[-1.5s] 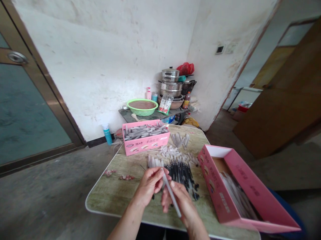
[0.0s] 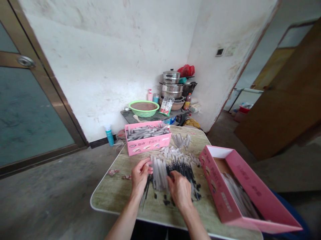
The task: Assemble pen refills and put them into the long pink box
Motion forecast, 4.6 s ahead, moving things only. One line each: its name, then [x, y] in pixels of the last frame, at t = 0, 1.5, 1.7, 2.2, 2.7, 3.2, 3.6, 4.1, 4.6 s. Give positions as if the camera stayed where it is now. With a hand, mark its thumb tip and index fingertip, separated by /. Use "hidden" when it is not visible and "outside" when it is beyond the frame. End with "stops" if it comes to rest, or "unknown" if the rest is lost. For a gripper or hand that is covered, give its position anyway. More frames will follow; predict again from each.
translucent white pen: [166, 175] [168, 185] [169, 184] [170, 189] [209, 180] hidden hidden hidden hidden
translucent white pen: hidden hidden hidden hidden hidden [166, 175] [165, 172] [171, 194] [173, 187]
left hand: [150, 163]/[150, 159] [166, 171]/[170, 176] [165, 170]/[169, 175] [167, 171]/[171, 175] [155, 153]/[157, 153] [158, 154]/[157, 150] [152, 163]/[153, 159] [164, 169]/[169, 167] [171, 174]/[175, 179]
right hand: [172, 177]/[171, 176] [173, 188]/[167, 198] [169, 190]/[165, 196] [173, 187]/[167, 198] [208, 187]/[208, 186] [206, 181]/[205, 178] [167, 174]/[167, 174] [172, 182]/[167, 189] [176, 189]/[171, 201]

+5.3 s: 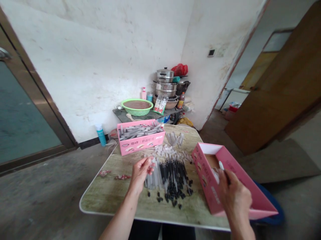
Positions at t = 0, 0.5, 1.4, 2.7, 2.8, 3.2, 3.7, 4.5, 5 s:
translucent white pen: hidden [159, 175] [159, 178] [164, 184] [165, 184] [229, 171] hidden hidden hidden
translucent white pen: hidden hidden hidden hidden hidden hidden [157, 172] [156, 183] [161, 181]
left hand: [152, 159]/[154, 158] [159, 151]/[157, 147] [147, 162]/[150, 160] [161, 168]/[164, 173] [150, 158]/[152, 160] [160, 151]/[159, 151] [141, 159]/[141, 155] [149, 162]/[154, 160] [159, 167]/[164, 171]
right hand: [219, 172]/[220, 173] [192, 173]/[190, 172] [160, 178]/[160, 185] [166, 186]/[161, 195] [166, 190]/[164, 193] [226, 173]/[230, 173] [160, 175]/[161, 174] [157, 181]/[155, 186] [162, 183]/[157, 192]

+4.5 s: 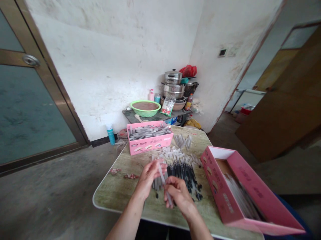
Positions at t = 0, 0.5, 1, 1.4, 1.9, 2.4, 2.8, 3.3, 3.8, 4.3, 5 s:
translucent white pen: [165, 185] [171, 184] [173, 198] [172, 191] [236, 180] hidden hidden hidden hidden hidden hidden
translucent white pen: hidden hidden hidden hidden hidden [165, 172] [166, 172] [167, 173] [168, 173] [169, 193] [168, 183]
left hand: [158, 163]/[163, 162] [169, 169]/[173, 173] [170, 170]/[172, 175] [155, 155]/[157, 155] [167, 152]/[165, 153] [149, 164]/[147, 157] [147, 164]/[148, 158] [145, 166]/[145, 159] [154, 169]/[155, 161] [164, 168]/[168, 166] [167, 171]/[170, 173]
right hand: [166, 183]/[163, 188] [172, 186]/[166, 194] [173, 185]/[162, 192] [177, 194]/[173, 196] [241, 181]/[243, 184] [169, 173]/[170, 174] [167, 171]/[167, 172] [170, 172]/[170, 173] [172, 180]/[170, 183] [170, 184]/[166, 190] [171, 186]/[165, 196]

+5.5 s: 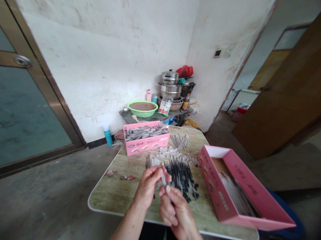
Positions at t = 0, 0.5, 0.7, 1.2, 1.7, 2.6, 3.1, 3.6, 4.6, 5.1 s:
translucent white pen: [165, 183] [204, 174] [237, 175] hidden hidden hidden hidden hidden hidden hidden
translucent white pen: hidden hidden [164, 177] [164, 171] [164, 178] [166, 185] [176, 187] [224, 180] hidden hidden
translucent white pen: hidden hidden hidden hidden hidden hidden hidden [158, 172] [165, 179] [171, 188]
left hand: [163, 169]/[166, 171] [164, 152]/[164, 151] [162, 151]/[160, 147] [143, 162]/[143, 159] [150, 164]/[152, 161] [166, 172]/[167, 172] [156, 156]/[156, 154] [151, 155]/[150, 150] [153, 161]/[155, 158] [168, 170]/[172, 173]
right hand: [169, 184]/[161, 193] [202, 180]/[202, 178] [237, 178]/[240, 179] [166, 177]/[167, 176] [164, 174]/[164, 178] [169, 187]/[160, 193] [177, 193]/[174, 194] [227, 175]/[229, 173] [164, 174]/[163, 181] [173, 184]/[167, 193]

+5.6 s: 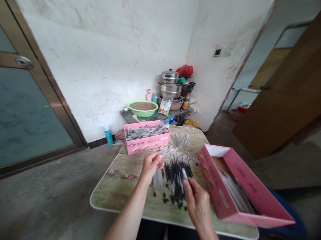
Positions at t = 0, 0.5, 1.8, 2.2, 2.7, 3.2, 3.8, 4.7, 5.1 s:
translucent white pen: [185, 176] [228, 178] hidden hidden hidden hidden hidden hidden hidden
translucent white pen: hidden [160, 172] [165, 184] [170, 185] [181, 179] [232, 183] hidden hidden hidden
translucent white pen: hidden hidden hidden hidden [164, 174] [164, 174] [162, 168] [171, 176] [174, 183]
left hand: [163, 155]/[163, 154] [149, 156]/[148, 151] [156, 163]/[161, 161] [168, 168]/[172, 171] [160, 154]/[161, 154] [154, 156]/[153, 151] [149, 161]/[149, 158] [168, 166]/[171, 168] [170, 167]/[174, 170]
right hand: [186, 182]/[183, 186] [233, 178]/[237, 180] [164, 181]/[161, 186] [173, 184]/[166, 193] [183, 188]/[180, 186] [239, 177]/[240, 176] [165, 171]/[165, 173] [173, 185]/[171, 187] [177, 184]/[170, 195]

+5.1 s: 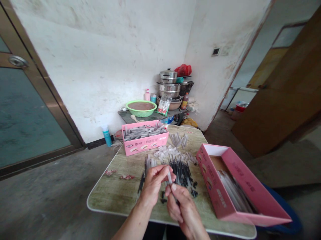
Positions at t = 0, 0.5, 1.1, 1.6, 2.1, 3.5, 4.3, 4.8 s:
translucent white pen: [171, 183] [223, 170] hidden hidden hidden hidden hidden hidden
translucent white pen: hidden hidden [155, 170] [160, 171] [204, 171] [167, 192] hidden hidden
left hand: [167, 167]/[172, 170] [164, 153]/[162, 151] [142, 160]/[142, 156] [143, 161]/[144, 157] [151, 163]/[150, 157] [152, 156]/[153, 157] [147, 160]/[146, 156] [146, 162]/[146, 159]
right hand: [174, 184]/[167, 195] [221, 175]/[224, 177] [156, 176]/[158, 173] [163, 178]/[161, 178] [205, 182]/[204, 179] [169, 198]/[167, 198] [188, 178]/[187, 177] [162, 175]/[161, 176]

